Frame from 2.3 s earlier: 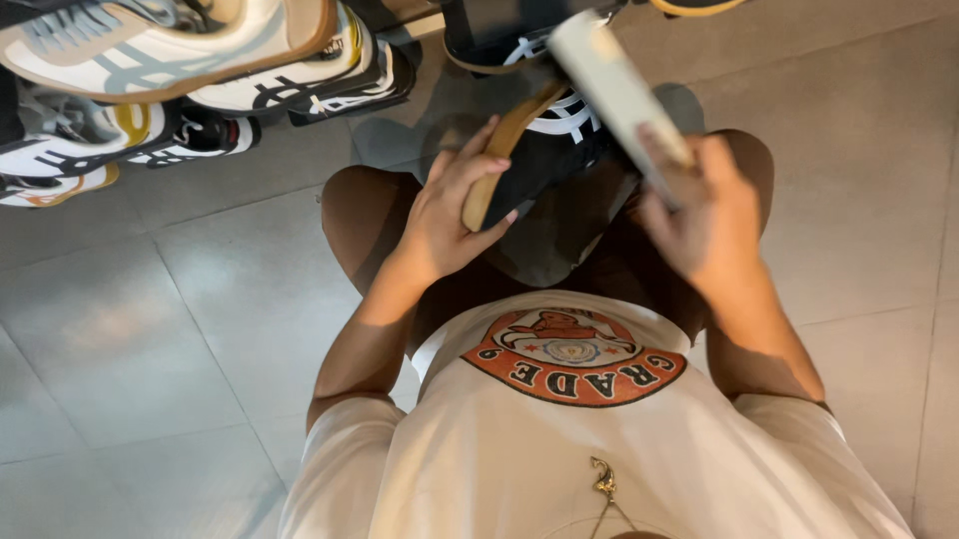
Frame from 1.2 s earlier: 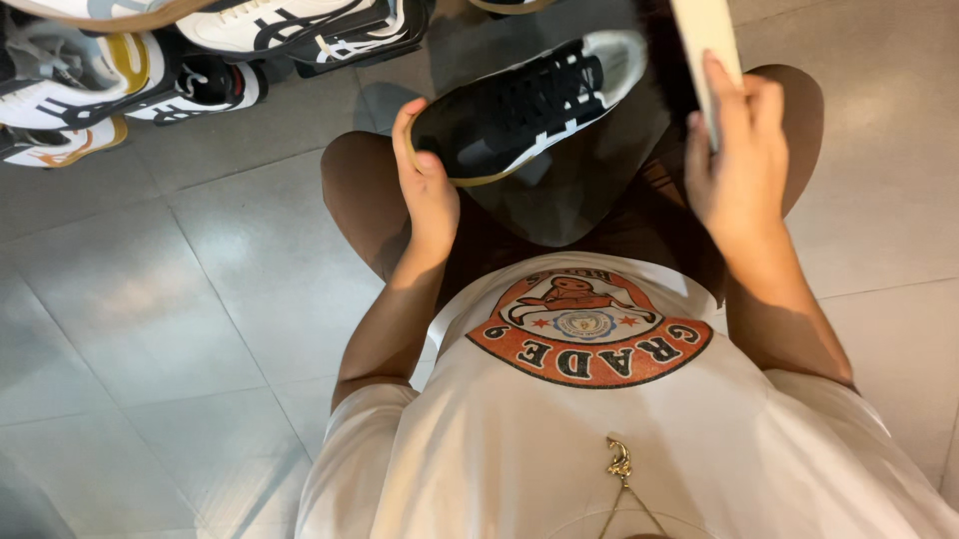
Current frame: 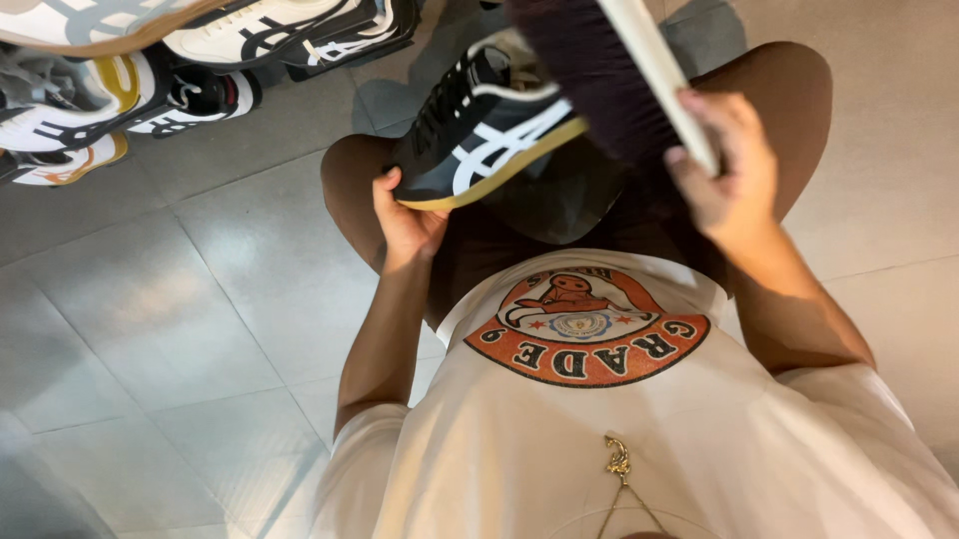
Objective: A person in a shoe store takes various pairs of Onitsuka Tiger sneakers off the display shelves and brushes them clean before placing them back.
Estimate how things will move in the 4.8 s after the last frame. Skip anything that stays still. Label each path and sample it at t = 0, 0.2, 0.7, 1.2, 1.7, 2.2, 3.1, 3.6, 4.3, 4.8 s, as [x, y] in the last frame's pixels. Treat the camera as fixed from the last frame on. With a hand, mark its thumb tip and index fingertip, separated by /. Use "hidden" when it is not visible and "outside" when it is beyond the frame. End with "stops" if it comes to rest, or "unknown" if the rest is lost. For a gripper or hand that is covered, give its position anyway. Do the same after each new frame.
hand brush with cream handle and dark bristles: [622, 78] [706, 84] [618, 124] [601, 18] [535, 58] [462, 102] [577, 174] [574, 128] [614, 89] [623, 97]
black leather sneaker with white stripes and gum sole: [491, 127] [496, 125] [463, 180] [450, 179] [445, 182] [481, 165] hidden hidden hidden outside
black suede sneaker with white stripes and gum sole: [492, 11] [492, 11] [492, 11] [492, 11] [492, 11] [492, 11] [492, 11] [492, 11] [492, 11] outside
left hand: [402, 180]/[430, 154] [384, 187]/[391, 147] [348, 204]/[349, 141] [351, 204]/[353, 147] [353, 198]/[361, 144] [404, 168]/[404, 119] unknown
right hand: [669, 168]/[679, 119] [720, 134]/[750, 74] [673, 161]/[665, 101] [613, 43]/outside unknown

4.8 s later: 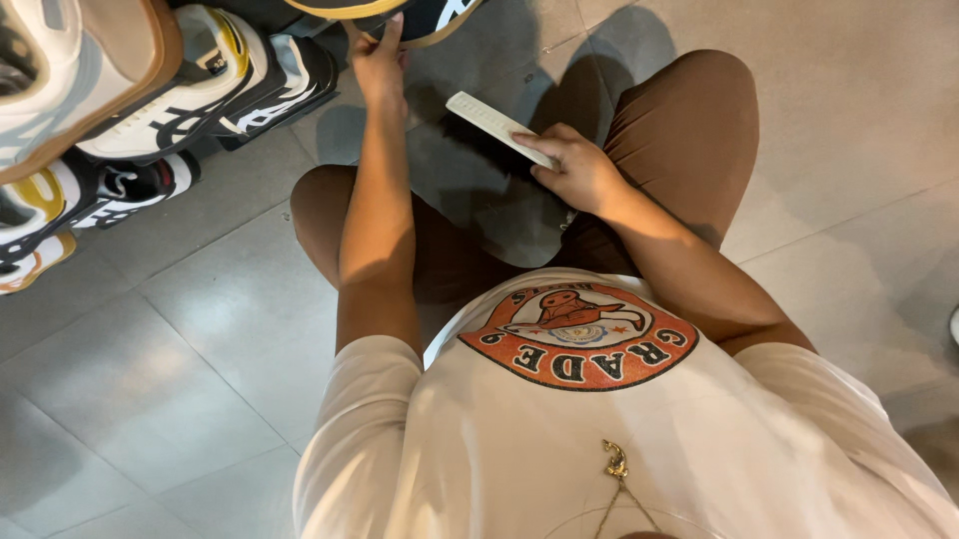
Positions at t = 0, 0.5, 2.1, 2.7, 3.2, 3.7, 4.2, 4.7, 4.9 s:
hand brush with cream handle and dark bristles: [498, 135] [501, 144] [499, 81] [436, 123] [382, 190] [392, 190] [500, 120] [473, 131] [543, 113]
black suede sneaker with white stripes and gum sole: [432, 18] [450, 26] [381, 154] [411, 125] [417, 119] [418, 115] [415, 155] [431, 167] [443, 156]
left hand: [397, 2]/[385, 31] [412, 32]/[390, 42] [317, 181]/[305, 163] [336, 175]/[363, 167] [326, 179]/[364, 170] [342, 179]/[342, 171] [388, 204]/[347, 173] [412, 230]/[379, 189] [411, 242]/[379, 201]
right hand: [533, 175]/[508, 139] [541, 182]/[512, 151] [489, 75]/[502, 53] [489, 194]/[461, 137] [448, 236]/[408, 204] [458, 240]/[430, 197] [521, 160]/[515, 104] [521, 174]/[499, 122] [552, 145]/[545, 91]

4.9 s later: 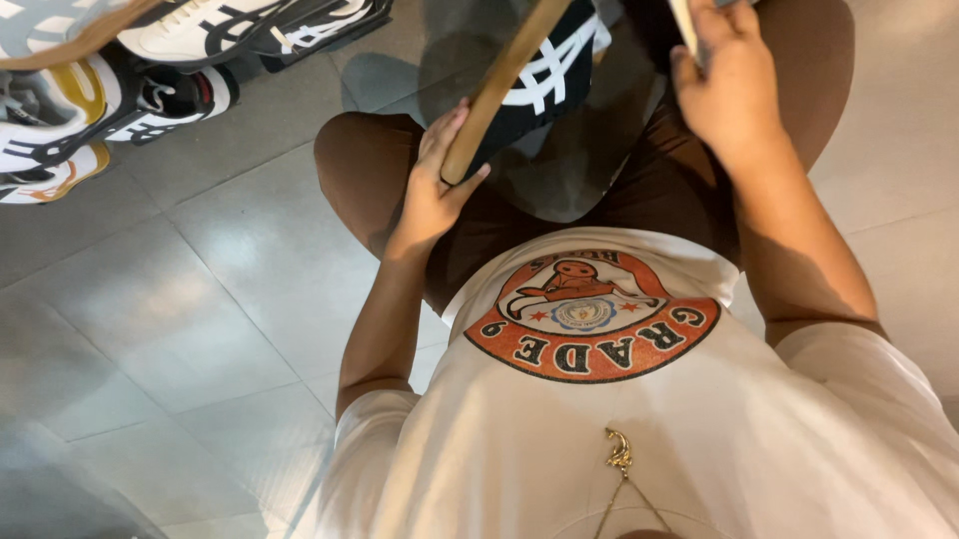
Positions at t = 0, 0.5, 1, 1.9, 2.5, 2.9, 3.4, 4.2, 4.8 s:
hand brush with cream handle and dark bristles: [671, 30] [631, 34] [654, 72] [711, 56] [771, 30] [787, 2] outside outside [483, 33]
black suede sneaker with white stripes and gum sole: [527, 82] [482, 91] [461, 82] [455, 67] outside outside outside stops
left hand: [490, 174]/[466, 118] [444, 173]/[408, 115] [384, 136]/[415, 116] [382, 121]/[406, 115] outside outside outside [477, 52]/outside [331, 154]/[298, 81]
right hand: [672, 73]/[682, 0] [657, 99]/[657, 23] [665, 111]/[698, 39] [704, 85]/[753, 24] [756, 68]/[826, 8] [772, 52]/outside [722, 50]/outside [693, 60]/outside [514, 88]/[512, 23]

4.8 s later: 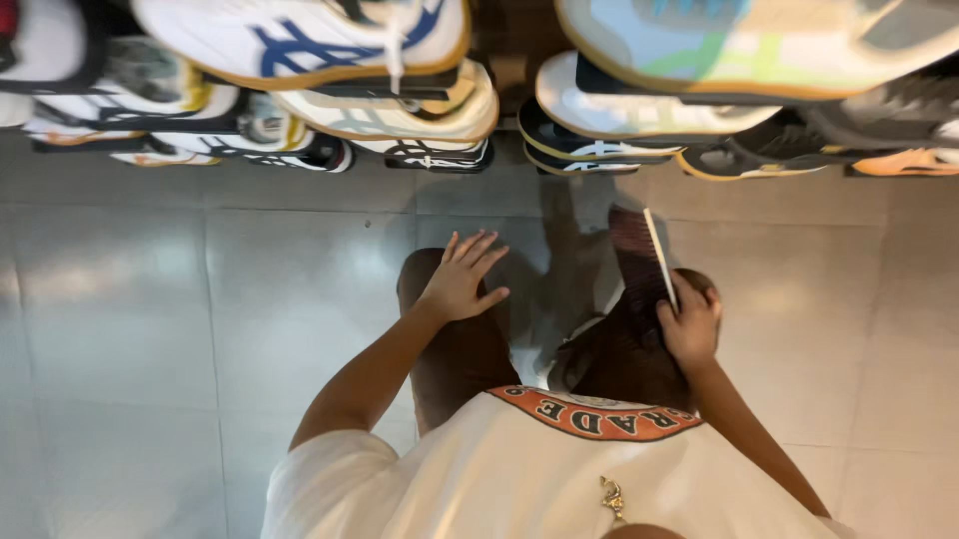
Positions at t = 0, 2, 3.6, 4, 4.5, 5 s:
hand brush with cream handle and dark bristles: [644, 262] hidden hidden [588, 332] [389, 335] [488, 300]
white sneaker with navy stripes and white sole: hidden [185, 53] [86, 146] [178, 304] [301, 357] [295, 371]
left hand: [521, 299]/[520, 247] [311, 238]/[270, 194] [76, 239]/[15, 185] [156, 388]/[108, 318] [312, 400]/[253, 351] [301, 402]/[241, 379]

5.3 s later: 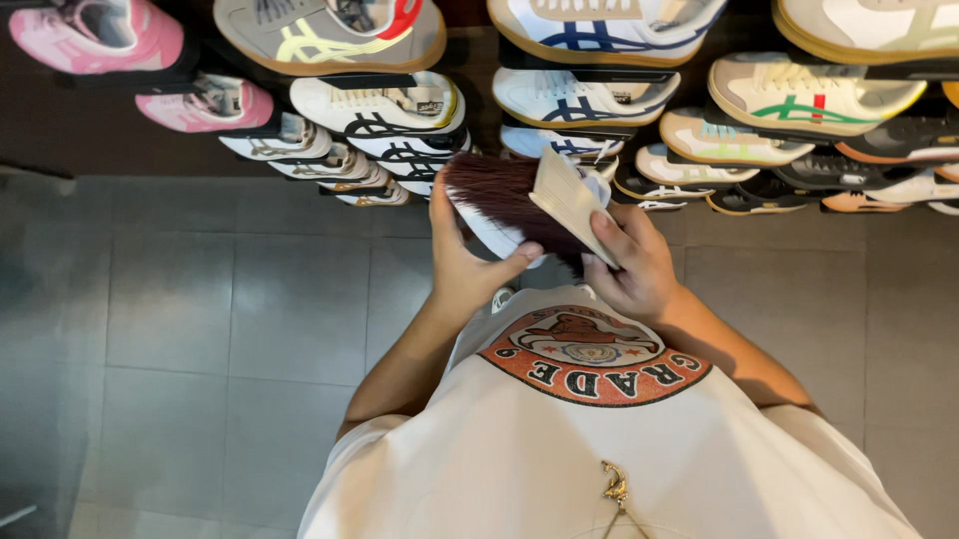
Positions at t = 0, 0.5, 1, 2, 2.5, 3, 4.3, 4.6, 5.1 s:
hand brush with cream handle and dark bristles: [539, 207] [675, 185] [574, 211] [545, 228] [633, 302] [612, 263] [674, 239] [647, 235] [629, 215]
white sneaker with navy stripes and white sole: [509, 217] [460, 192] [459, 231] [461, 232] [493, 245] [541, 263] [520, 227] [485, 230] [442, 206]
left hand: [541, 255]/[453, 170] [454, 245]/[374, 156] [446, 277]/[368, 172] [374, 193]/[417, 177] [413, 206]/[473, 176] [467, 218]/[528, 228] [436, 233]/[482, 199] [395, 244]/[452, 207] [452, 244]/[409, 210]
right hand: [594, 262]/[596, 223] [680, 244]/[709, 200] [603, 257]/[598, 212] [564, 285]/[576, 242] [673, 350]/[686, 297] [669, 327]/[672, 289] [699, 295]/[714, 246] [684, 288]/[698, 237] [615, 306]/[667, 255]

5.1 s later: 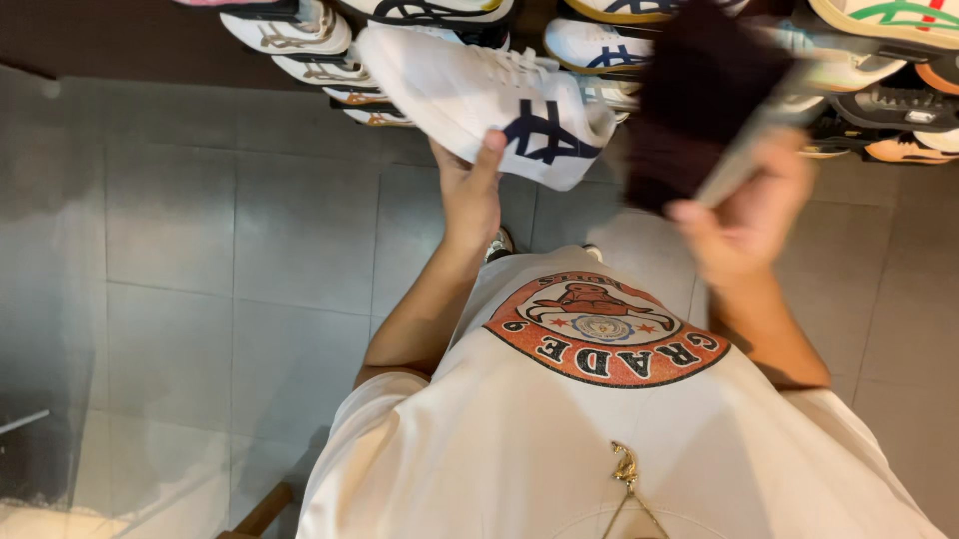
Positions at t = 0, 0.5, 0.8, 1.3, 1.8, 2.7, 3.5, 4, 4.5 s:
hand brush with cream handle and dark bristles: [716, 112] [617, 189] [544, 157] [603, 187] [604, 134] [717, 161] [609, 141] [803, 44] [598, 213]
white sneaker with navy stripes and white sole: [487, 108] [436, 90] [526, 113] [452, 109] [478, 112] [442, 100] [530, 127] [568, 130] [555, 116]
left hand: [499, 148]/[448, 112] [431, 131]/[389, 100] [519, 155]/[457, 105] [524, 180]/[446, 110] [491, 172]/[442, 115] [364, 110]/[418, 64] [476, 80]/[548, 70] [525, 58]/[594, 94] [510, 73]/[567, 84]
right hand: [682, 219]/[754, 160] [631, 234]/[649, 204] [571, 225]/[593, 177] [620, 237]/[637, 202] [625, 204]/[635, 164] [743, 218]/[759, 181] [671, 195]/[664, 167] [807, 75]/[843, 15] [668, 246]/[660, 220]

